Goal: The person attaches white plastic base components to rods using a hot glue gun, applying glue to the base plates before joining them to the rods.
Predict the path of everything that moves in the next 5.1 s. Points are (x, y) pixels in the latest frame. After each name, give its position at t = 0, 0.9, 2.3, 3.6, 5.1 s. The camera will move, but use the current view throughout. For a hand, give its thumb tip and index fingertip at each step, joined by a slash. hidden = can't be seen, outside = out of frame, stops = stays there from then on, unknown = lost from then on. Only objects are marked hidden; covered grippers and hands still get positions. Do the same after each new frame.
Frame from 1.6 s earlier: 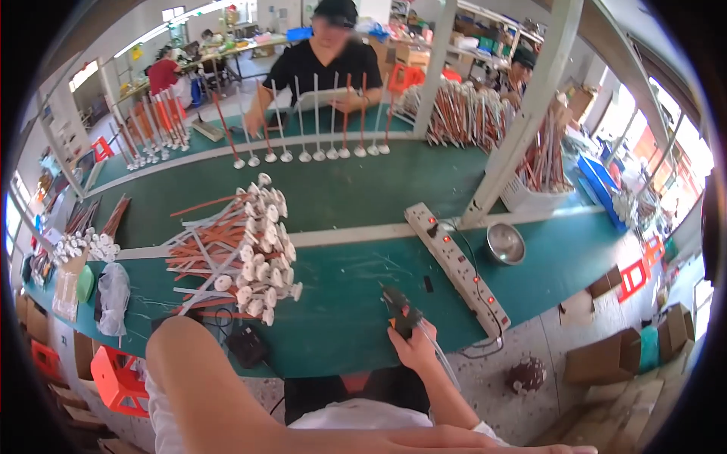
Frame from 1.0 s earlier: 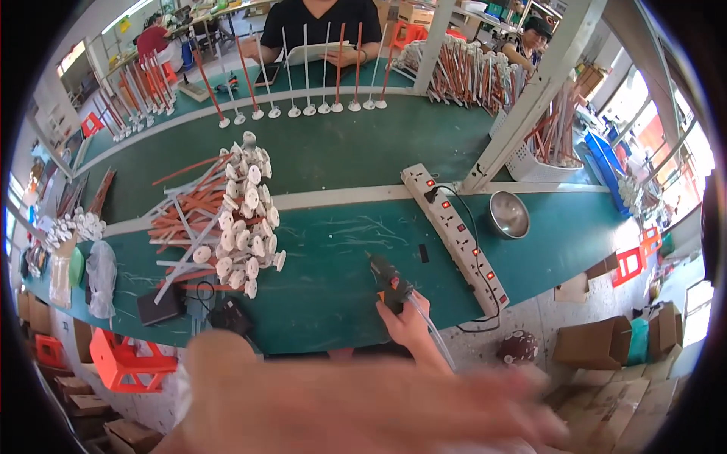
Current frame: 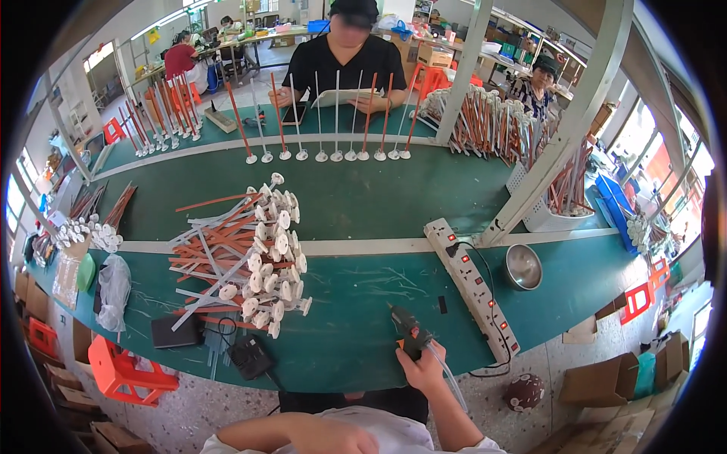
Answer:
dark green hot glue gun: (410, 331) (406, 350) (416, 312) (411, 328) (409, 326)
left hand: outside (358, 382)/(342, 391) (359, 349)/(342, 353) (367, 300)/(358, 308) (364, 297)/(355, 305)
right hand: (404, 350)/(409, 340) (402, 367)/(410, 362) (408, 333)/(416, 322) (403, 346)/(412, 337) (403, 345)/(412, 329)

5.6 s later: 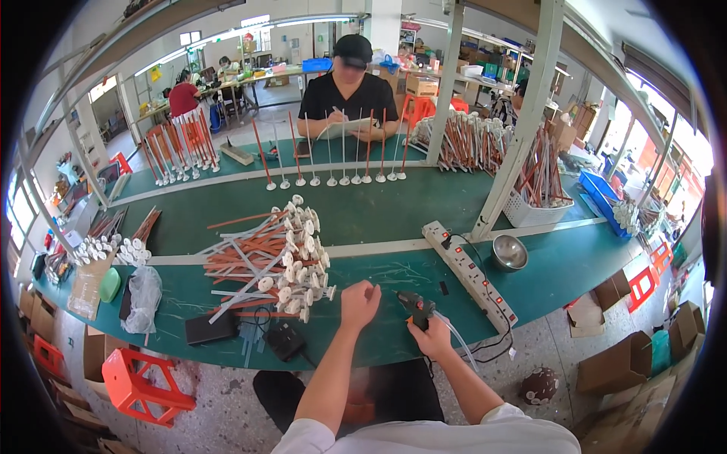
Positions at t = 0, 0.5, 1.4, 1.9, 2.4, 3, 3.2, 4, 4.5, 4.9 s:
dark green hot glue gun: (417, 309) (423, 309) (418, 307) (416, 308) (417, 310) (421, 308) (423, 309) (427, 309) stops

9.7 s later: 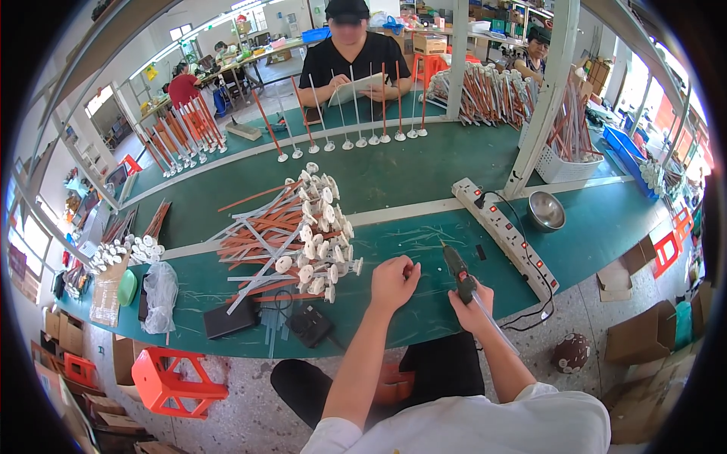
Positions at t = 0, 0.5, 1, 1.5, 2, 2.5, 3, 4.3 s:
dark green hot glue gun: (460, 274) (459, 274) (465, 272) (469, 270) (460, 274) (447, 274) (446, 274) (483, 302)
left hand: (422, 264)/(412, 270) (420, 263)/(411, 269) (423, 263)/(416, 268) (425, 263)/(415, 268) (425, 273)/(417, 277) (269, 249)/(269, 244) (267, 244)/(263, 245) (390, 309)/(388, 302)
right hand: (456, 293)/(461, 280) (456, 292)/(462, 284) (458, 290)/(466, 284) (461, 288)/(463, 274) (455, 295)/(462, 282) (446, 295)/(453, 274) (445, 295)/(451, 276) (465, 323)/(466, 307)

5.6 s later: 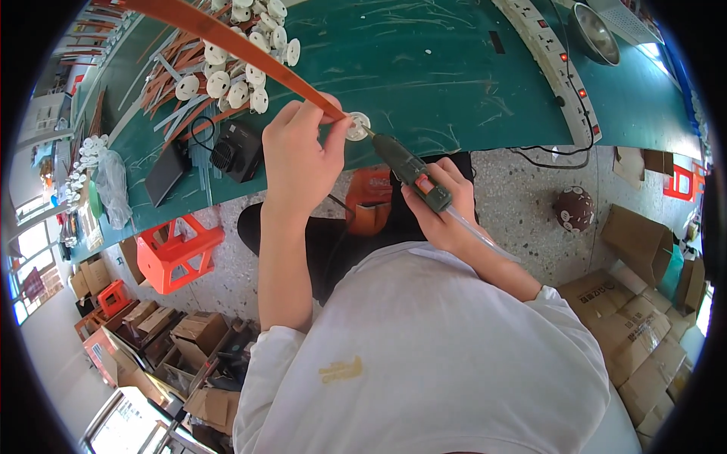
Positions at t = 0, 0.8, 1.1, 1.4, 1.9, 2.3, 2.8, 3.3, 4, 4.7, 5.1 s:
dark green hot glue gun: (411, 171) (408, 171) (406, 172) (403, 173) (407, 173) (407, 173) (406, 173) (401, 171) (411, 166) (383, 165) (381, 164)
orange and grey strip rod with white round base: (267, 64) (300, 70) (300, 70) (299, 70) (295, 68) (292, 65) (305, 63) (269, 58) (262, 61) (316, 62) (316, 63)

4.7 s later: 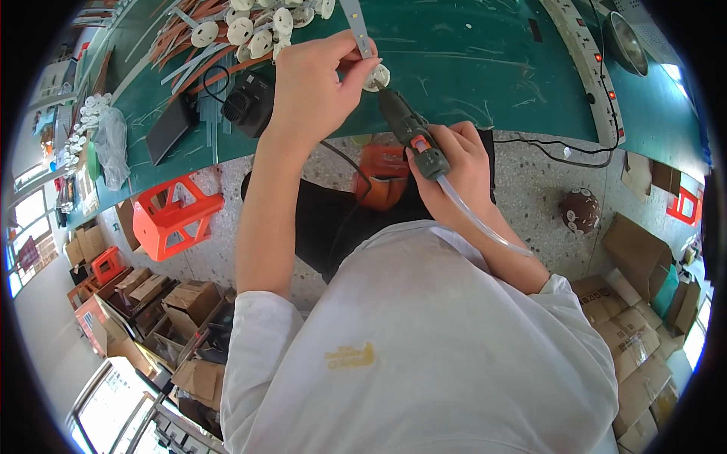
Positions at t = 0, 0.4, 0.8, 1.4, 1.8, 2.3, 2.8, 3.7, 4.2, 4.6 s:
dark green hot glue gun: (412, 133) (410, 131) (412, 132) (405, 132) (410, 131) (408, 134) (405, 120) (537, 58) (540, 56) (542, 54)
orange and grey strip rod with white round base: (354, 16) (355, 16) (355, 11) (355, 6) (355, 5) (353, 2) outside (303, 24) (319, 18) (319, 42)
left hand: (373, 59)/(371, 52) (377, 58)/(370, 51) (376, 57)/(371, 51) (375, 60)/(371, 53) (377, 61)/(372, 52) (377, 61)/(372, 52) (379, 60)/(370, 53) (379, 61)/(375, 56) (404, 42)/(398, 42) (402, 50)/(398, 50)
right hand: (416, 153)/(424, 139) (416, 152)/(424, 147) (417, 152)/(426, 148) (415, 151)/(423, 147) (419, 152)/(427, 147) (418, 152)/(425, 146) (411, 153)/(418, 138) (525, 74)/(520, 65) (529, 71)/(523, 63) (533, 70)/(528, 64)

